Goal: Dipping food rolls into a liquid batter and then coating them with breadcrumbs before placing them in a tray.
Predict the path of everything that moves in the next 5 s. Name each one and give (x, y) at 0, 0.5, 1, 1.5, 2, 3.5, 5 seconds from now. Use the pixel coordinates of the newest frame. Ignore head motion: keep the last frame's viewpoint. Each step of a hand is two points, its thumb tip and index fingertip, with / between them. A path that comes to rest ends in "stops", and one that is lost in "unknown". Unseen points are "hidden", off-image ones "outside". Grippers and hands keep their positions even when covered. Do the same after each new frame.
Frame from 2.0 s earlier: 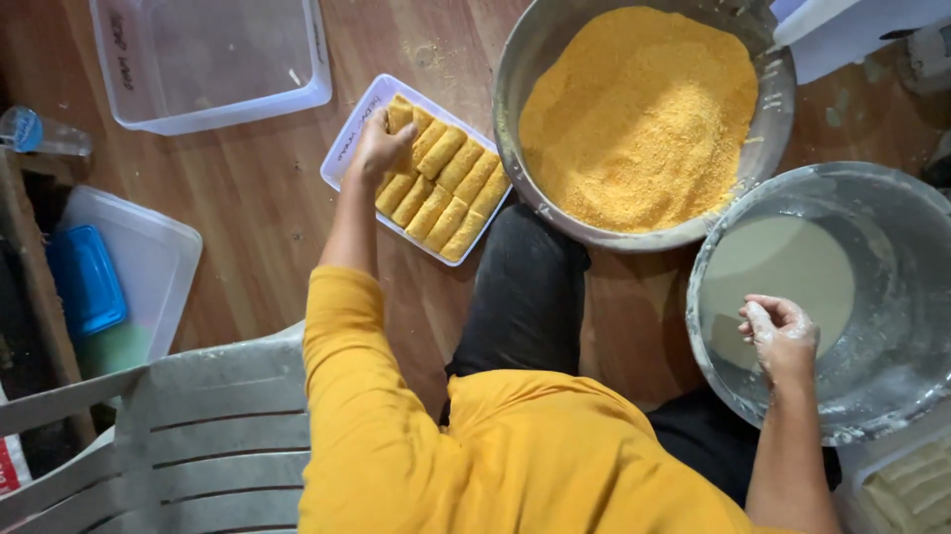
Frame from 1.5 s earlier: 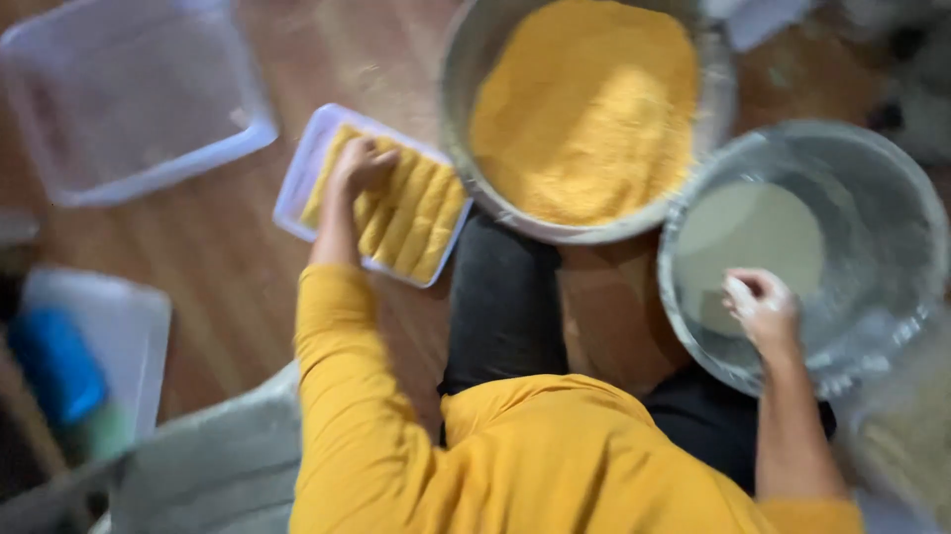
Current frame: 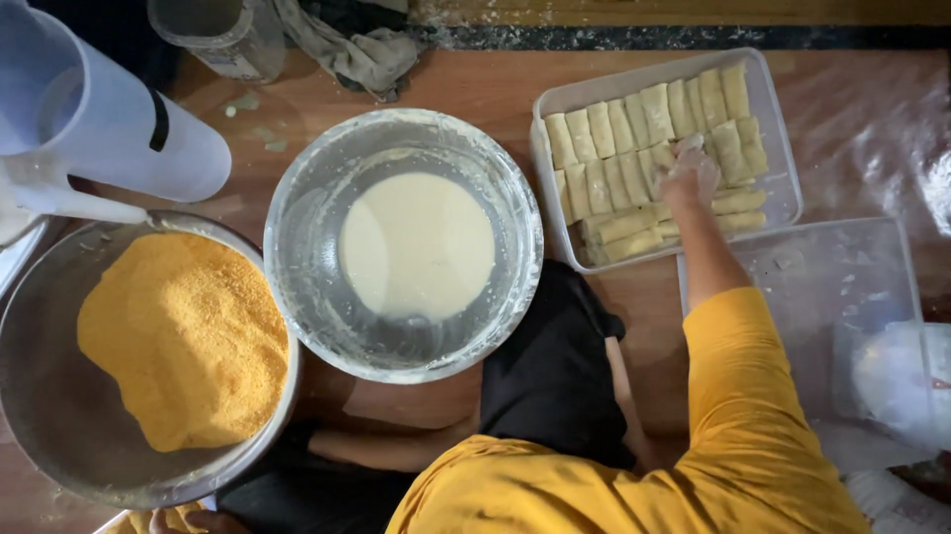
food roll: (685, 156) (492, 223) (415, 321) (376, 314) (395, 286) (391, 304) (162, 385)
left hand: (178, 502)/(156, 491) (166, 517)/(152, 510) (169, 523)/(140, 523) (168, 527)/(138, 526) (173, 524)/(143, 522) (169, 527)/(141, 525) (154, 419)/(186, 384)
right hand: (660, 168)/(679, 152) (503, 231)/(495, 207) (414, 319)/(419, 320) (338, 316)/(348, 317) (394, 298)/(391, 287) (346, 288)/(352, 305) (228, 320)/(222, 320)

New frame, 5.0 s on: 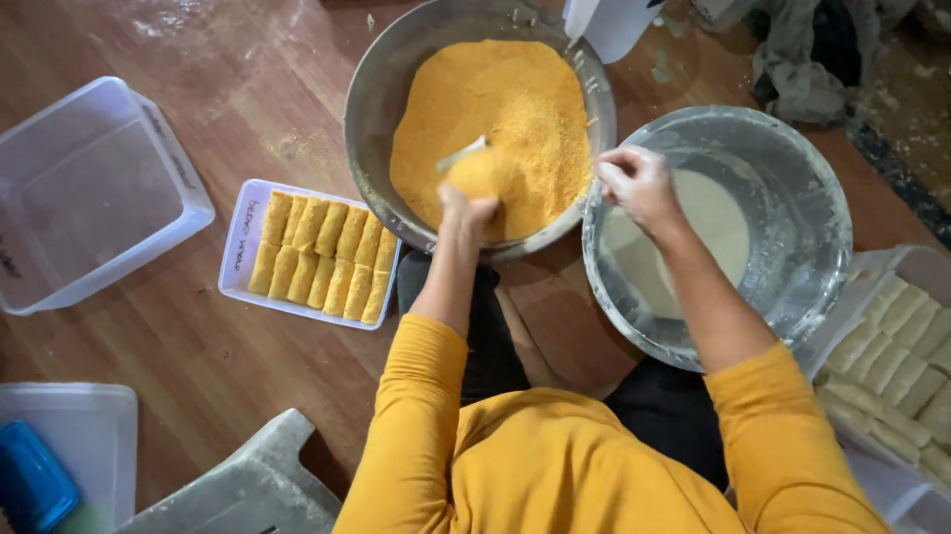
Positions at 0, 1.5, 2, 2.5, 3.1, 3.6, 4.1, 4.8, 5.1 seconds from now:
food roll: (462, 154) (464, 155) (416, 140) (268, 269) (268, 275) hidden hidden hidden (297, 253)
food roll: hidden hidden hidden hidden hidden hidden (910, 386) (908, 379) (820, 274)
left hand: (441, 170)/(467, 169) (479, 167)/(463, 142) (398, 133)/(409, 133) (288, 282)/(279, 278) (304, 287)/(290, 275) (358, 269)/(342, 289) unknown
right hand: (603, 166)/(598, 161) (667, 235)/(665, 229) (656, 237)/(654, 228) (627, 246)/(623, 238) (631, 247)/(628, 237) (755, 232)/(752, 230) (921, 389)/(935, 369) (907, 397)/(923, 376) (813, 306)/(824, 272)

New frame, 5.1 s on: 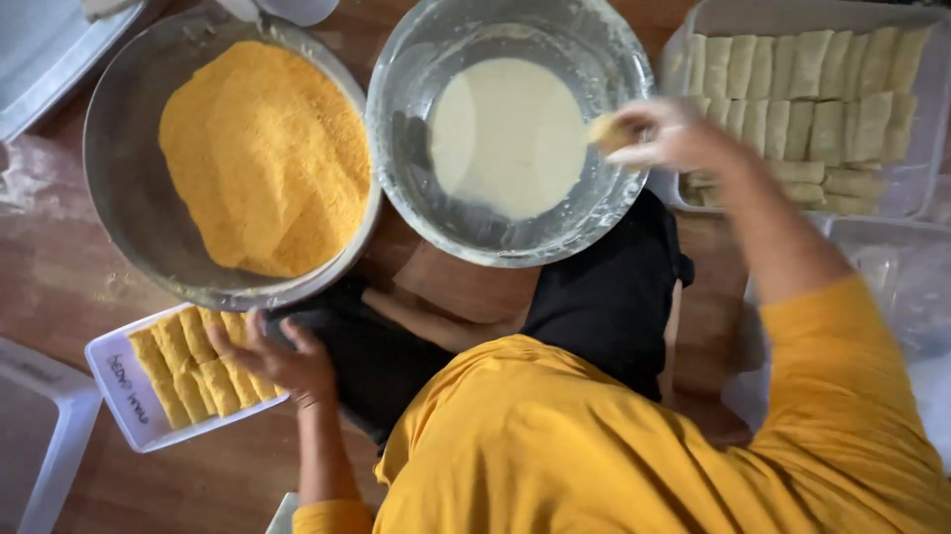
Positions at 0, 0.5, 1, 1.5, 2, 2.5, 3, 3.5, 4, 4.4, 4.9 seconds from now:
food roll: (611, 132) (499, 227) (453, 192) (454, 176) (492, 167) (495, 169) (456, 127) (268, 229) (268, 229) (278, 219) (289, 208)
left hand: (282, 325)/(254, 309) (302, 322)/(281, 306) (299, 327)/(283, 311) (292, 331)/(276, 314) (286, 337)/(270, 320) (280, 338)/(263, 319) (265, 323)/(239, 311) (172, 167)/(168, 158) (205, 161)/(234, 176) (206, 196)/(220, 210) (328, 228)/(286, 193)
right hand: (620, 166)/(616, 126) (502, 224)/(507, 219) (417, 189)/(433, 192) (450, 157)/(447, 155) (475, 160)/(475, 152) (493, 175)/(488, 168) (470, 123)/(464, 112) (295, 159)/(290, 155) (512, 134)/(513, 133) (514, 147)/(513, 144) (509, 159)/(511, 155)

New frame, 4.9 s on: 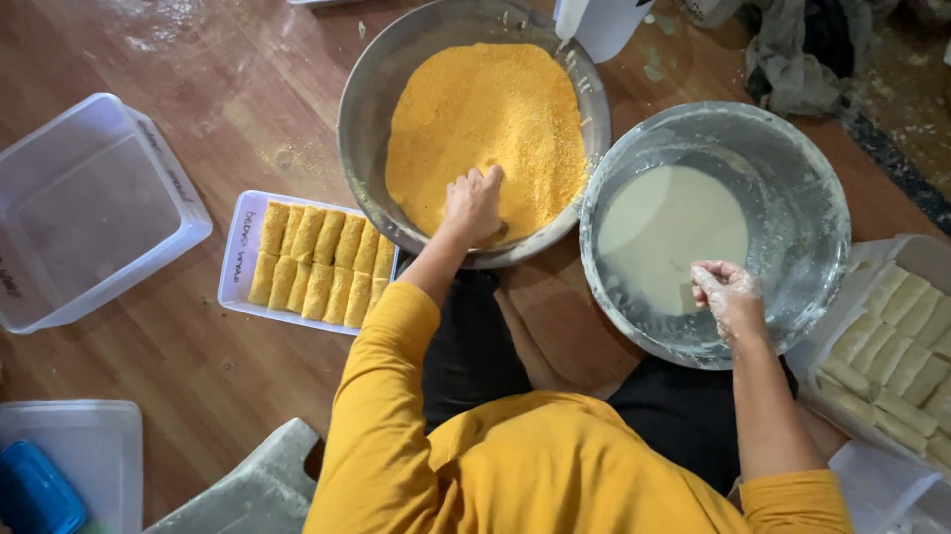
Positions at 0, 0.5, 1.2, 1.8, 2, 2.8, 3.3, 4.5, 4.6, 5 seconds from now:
food roll: (487, 193) (484, 190) (444, 183) (270, 231) (257, 300) hidden hidden (326, 291) stops
food roll: hidden hidden hidden hidden hidden hidden outside outside (848, 297) (660, 269)
left hand: (504, 227)/(493, 180) (485, 163)/(456, 165) (459, 171)/(456, 159) (303, 236)/(286, 220) (273, 290)/(259, 290) (318, 289)/(300, 280) (596, 326)/(596, 311) (633, 370)/(652, 352) (639, 360)/(652, 352) (618, 359)/(631, 349)
right hand: (694, 269)/(697, 267) (697, 268)/(698, 266) (674, 272)/(674, 268) (669, 270)/(668, 268) (655, 268)/(653, 265) (689, 263)/(689, 261) outside outside (847, 303)/(871, 286) (679, 279)/(677, 275)

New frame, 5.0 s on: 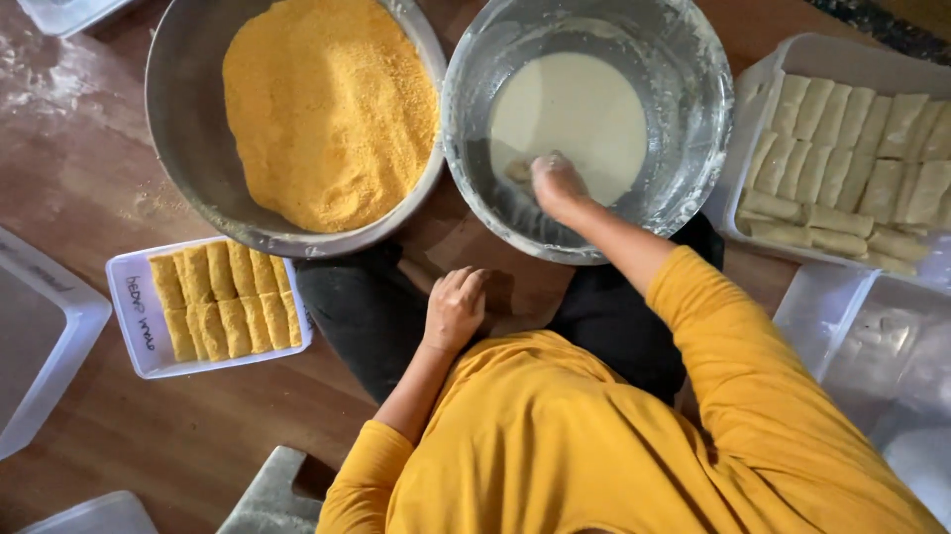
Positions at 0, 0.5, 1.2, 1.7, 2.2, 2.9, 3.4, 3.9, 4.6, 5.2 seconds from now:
food roll: (522, 174) (511, 185) (535, 189) (509, 198) (520, 182) (572, 181) (365, 124) (321, 119) (290, 131) (319, 136)
left hand: (483, 285)/(490, 271) (479, 282)/(487, 271) (478, 287)/(487, 275) (477, 289)/(486, 276) (473, 290)/(481, 277) (430, 274)/(438, 260) (313, 191)/(321, 211) (297, 175)/(323, 161) (307, 130)/(266, 127) (337, 142)/(323, 141)
right hand: (539, 176)/(539, 173) (512, 174)/(497, 159) (509, 154)/(511, 175) (523, 196)/(514, 192) (478, 174)/(494, 167) (558, 189)/(555, 181) (353, 115)/(345, 104) (429, 95)/(427, 95) (548, 124)/(549, 117) (557, 142)/(554, 139)

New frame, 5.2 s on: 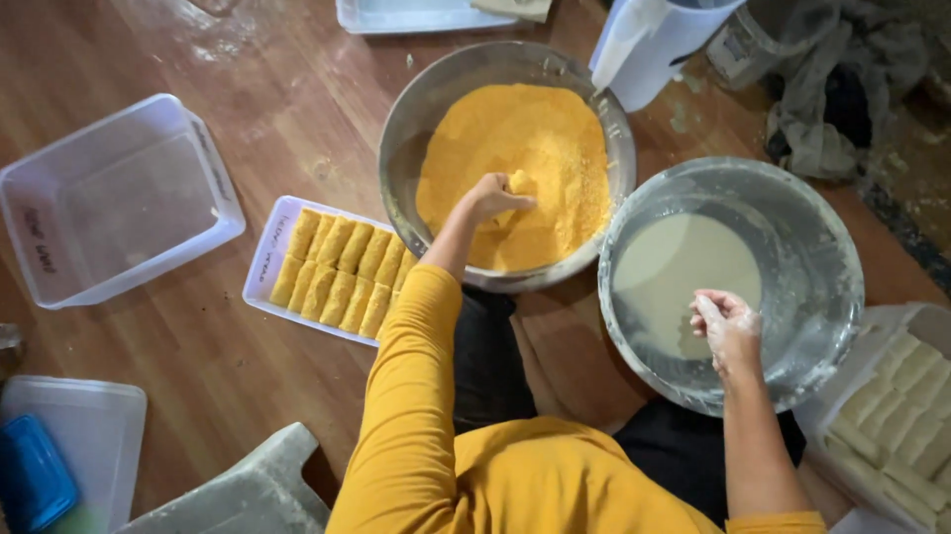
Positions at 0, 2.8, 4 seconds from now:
food roll: hidden outside (675, 350)
left hand: (528, 206)/(512, 198) (676, 360)/(684, 349) (608, 300)/(640, 313)
right hand: (702, 301)/(700, 296) outside (681, 345)/(675, 340)

